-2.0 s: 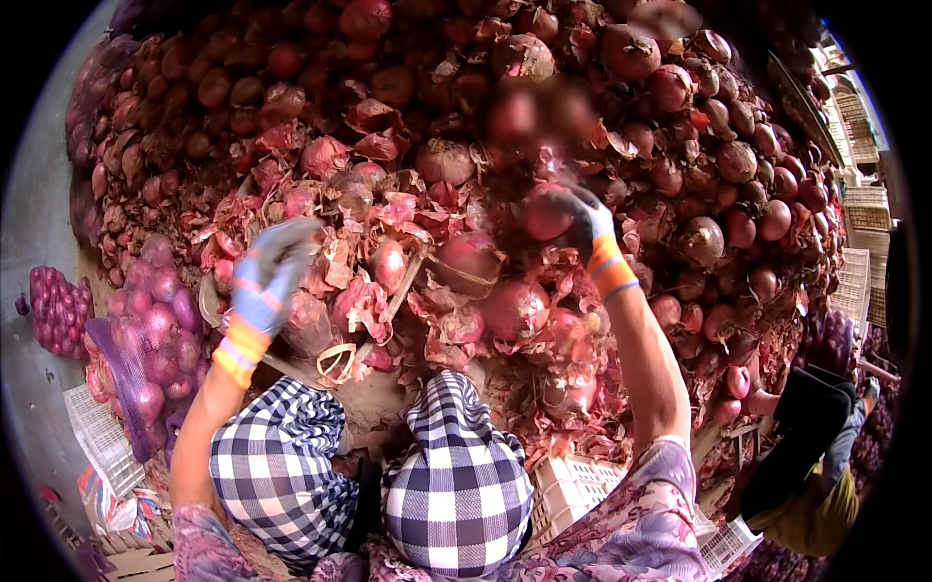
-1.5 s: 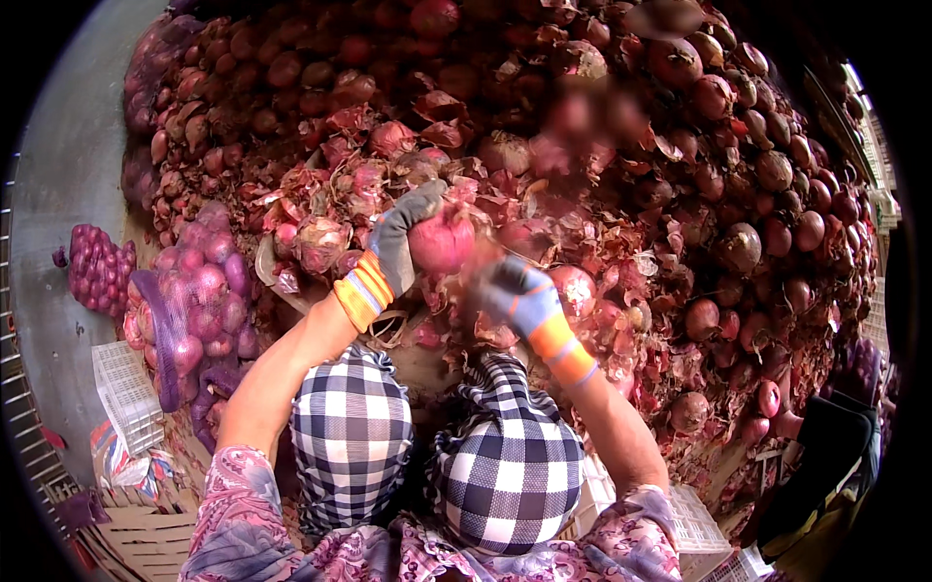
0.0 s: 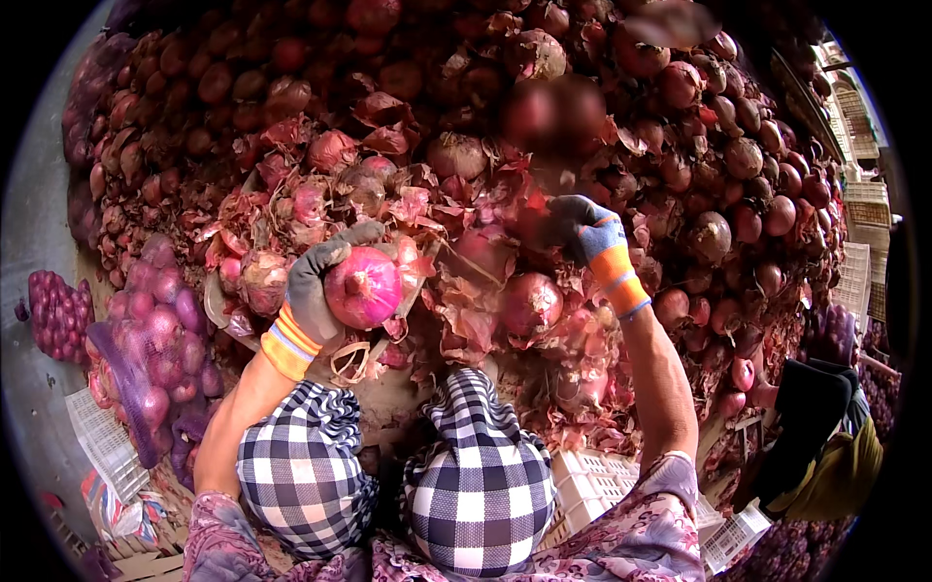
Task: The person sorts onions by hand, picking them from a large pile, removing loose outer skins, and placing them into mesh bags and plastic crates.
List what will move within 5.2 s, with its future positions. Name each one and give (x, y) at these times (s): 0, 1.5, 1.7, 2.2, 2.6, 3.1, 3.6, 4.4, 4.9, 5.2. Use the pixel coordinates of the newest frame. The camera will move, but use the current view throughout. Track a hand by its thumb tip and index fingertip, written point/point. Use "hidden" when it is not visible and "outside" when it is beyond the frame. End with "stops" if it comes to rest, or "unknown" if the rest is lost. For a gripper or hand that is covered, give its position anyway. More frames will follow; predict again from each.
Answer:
glossy magenta onion: (363, 287) (378, 336) (374, 336) (374, 328) (371, 332) (380, 326) (417, 331) (663, 404) (590, 493) hidden
red onion with dry stem: (539, 226) (422, 272) (411, 275) (414, 268) (408, 273) (410, 264) (495, 288) (596, 496) (560, 515) hidden
left hand: (341, 250)/(378, 232) (386, 259)/(433, 265) (388, 252)/(434, 256) (386, 252)/(433, 253) (383, 259)/(427, 260) (387, 259)/(431, 258) (444, 302)/(472, 278) (764, 488)/(796, 443) (686, 399)/(676, 349) (667, 454)/(666, 400)
right hand: (558, 223)/(549, 207) (508, 285)/(518, 241) (451, 278)/(448, 242) (488, 283)/(495, 248) (442, 316)/(443, 304) (431, 307)/(432, 261) (529, 259)/(515, 244) (648, 462)/(667, 444) (587, 493)/(612, 488) (629, 547)/(623, 540)

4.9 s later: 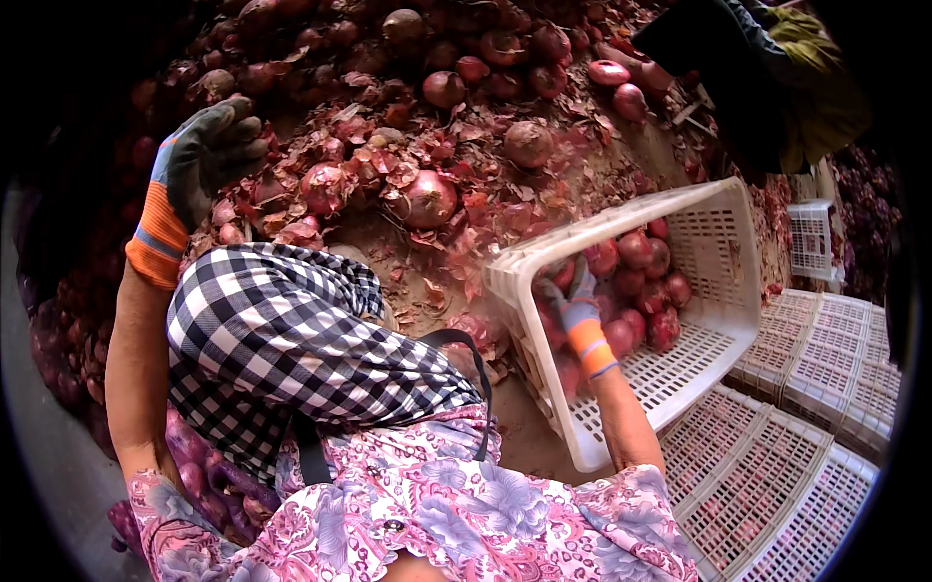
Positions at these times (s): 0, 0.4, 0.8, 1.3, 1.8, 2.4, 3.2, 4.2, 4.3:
large dusty red onion: (427, 198) (427, 198) (427, 198) (427, 198) (427, 198) (408, 205) (273, 171) (558, 167) (636, 197)
left hand: (205, 112)/(231, 104) (180, 137)/(210, 123) (127, 178)/(157, 164) (140, 205)/(153, 195) (195, 292)/(184, 279) (183, 248)/(173, 244) (239, 169)/(259, 156) (198, 185)/(213, 180) (186, 187)/(203, 184)
right hand: (548, 277)/(581, 255) (572, 259)/(568, 262) (370, 159)/(402, 117) (265, 179)/(259, 167) (256, 220)/(249, 214) (431, 217)/(421, 175) (328, 185)/(331, 177) (562, 189)/(549, 160) (623, 201)/(604, 170)

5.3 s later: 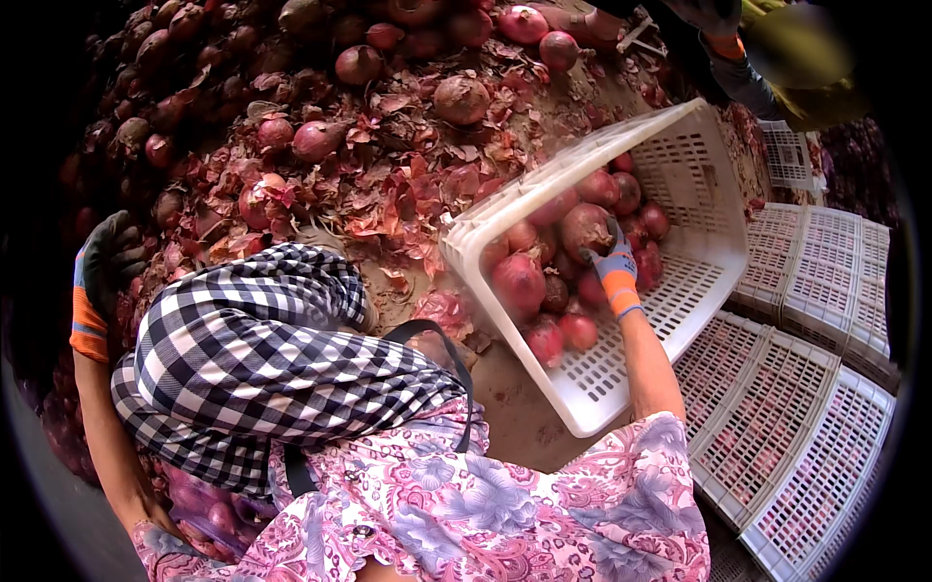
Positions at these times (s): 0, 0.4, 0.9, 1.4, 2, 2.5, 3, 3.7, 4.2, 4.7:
pinkish red onion: (316, 140) (316, 140) (316, 140) (316, 140) (305, 117) (101, 243) (183, 399) hidden hidden hidden
copper red onion: (358, 65) (358, 65) (358, 65) (358, 65) (358, 65) (358, 65) (358, 65) (364, 64) (190, 145) (183, 151)
left hand: (110, 225)/(128, 213) (122, 237)/(138, 227) (117, 246)/(133, 234) (139, 250)/(152, 241) (147, 258)/(158, 249) (94, 256)/(97, 228) (177, 387)/(171, 388) (148, 391)/(137, 395) (135, 193)/(175, 168) (147, 143)/(163, 144)
right hand: (587, 255)/(615, 218) (532, 199)/(547, 175) (600, 205)/(605, 189) (540, 97)/(539, 70) (302, 129)/(305, 110) (118, 205)/(127, 219) (292, 194)/(298, 190) (362, 85)/(371, 47) (225, 101)/(227, 60) (190, 111)/(182, 113)

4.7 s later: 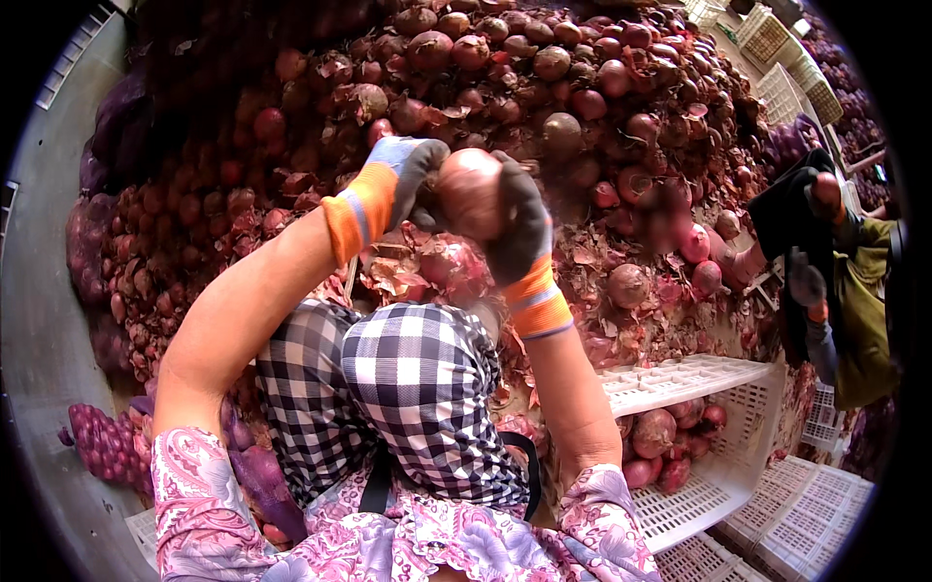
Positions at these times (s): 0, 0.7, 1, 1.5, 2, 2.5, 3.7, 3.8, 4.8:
copper red onion: (470, 194) (473, 223) (547, 253) (516, 284) (661, 414) hidden hidden hidden hidden
dusty brown onion: (628, 285) (628, 285) (628, 285) (628, 285) (628, 285) (628, 285) (461, 220) (482, 233) hidden
left hand: (443, 154)/(448, 166) (474, 193)/(485, 161) (420, 224)/(434, 191) (510, 272)/(537, 237) (409, 211)/(419, 207) (382, 229)/(392, 218) (439, 178)/(446, 170) (448, 175)/(455, 171) (375, 187)/(383, 196)
right hand: (510, 177)/(484, 160) (518, 199)/(483, 185) (529, 262)/(508, 227) (454, 286)/(457, 248) (686, 393)/(668, 380) (658, 258)/(667, 242) (498, 194)/(471, 186) (521, 209)/(498, 197) (470, 218)/(485, 206)

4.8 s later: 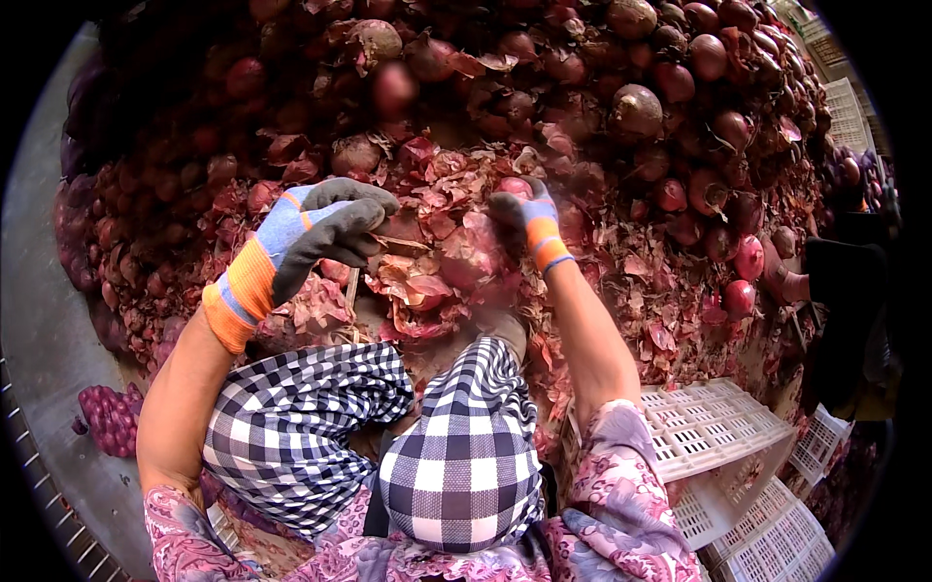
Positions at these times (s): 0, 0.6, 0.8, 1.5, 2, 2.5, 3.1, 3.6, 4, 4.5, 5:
bright red onion: (511, 194) (380, 208) (323, 182) (356, 256) (310, 292) (274, 339) (241, 502) (233, 513) (228, 522) hidden hidden
large pale pink onion: (469, 253) (469, 253) (469, 253) (470, 214) (393, 167) (296, 226) (255, 182) (184, 317) (199, 460) (232, 505) (226, 502)
left hand: (360, 207)/(375, 208) (356, 174)/(392, 171) (286, 144)/(343, 149) (347, 192)/(377, 188) (298, 199)/(342, 217) (262, 283)/(275, 257) (256, 496)/(237, 484) (242, 498)/(217, 491) (188, 486)/(180, 453) (216, 540)/(209, 506) (208, 532)/(203, 496)
right hand: (491, 197)/(509, 178) (521, 173)/(524, 170) (479, 249)/(498, 208) (523, 191)/(495, 170) (446, 117)/(441, 108) (273, 199)/(269, 180) (227, 154)/(236, 160) (136, 297)/(151, 293) (163, 477)/(158, 441) (138, 421)/(134, 411) (153, 398)/(152, 389)

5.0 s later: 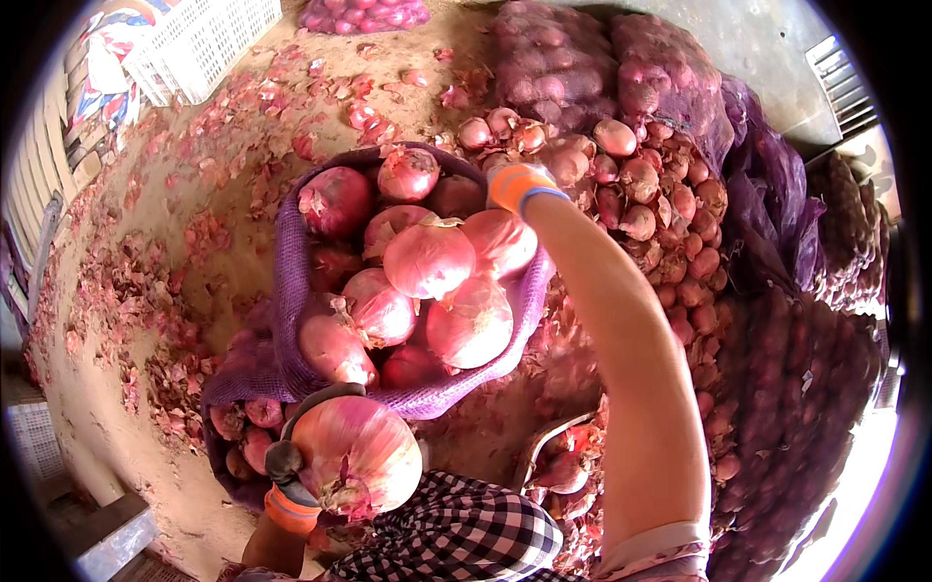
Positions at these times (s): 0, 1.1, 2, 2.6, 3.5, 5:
large pale pink onion: (355, 455) (289, 275) (474, 200) (520, 281) hidden hidden
purple mesh bag of onions: (412, 279) (429, 286) (423, 287) (478, 343) (534, 328) (595, 556)
left hand: (303, 463)/(356, 397) (208, 313)/(258, 254) (319, 258)/(288, 214) (296, 266)/(303, 246) (400, 223)/(399, 211) (642, 559)/(664, 508)
right hand: (493, 201)/(498, 189) (585, 202)/(580, 190) (600, 210)/(597, 190) (635, 334)/(624, 317) (571, 307)/(583, 289) outside

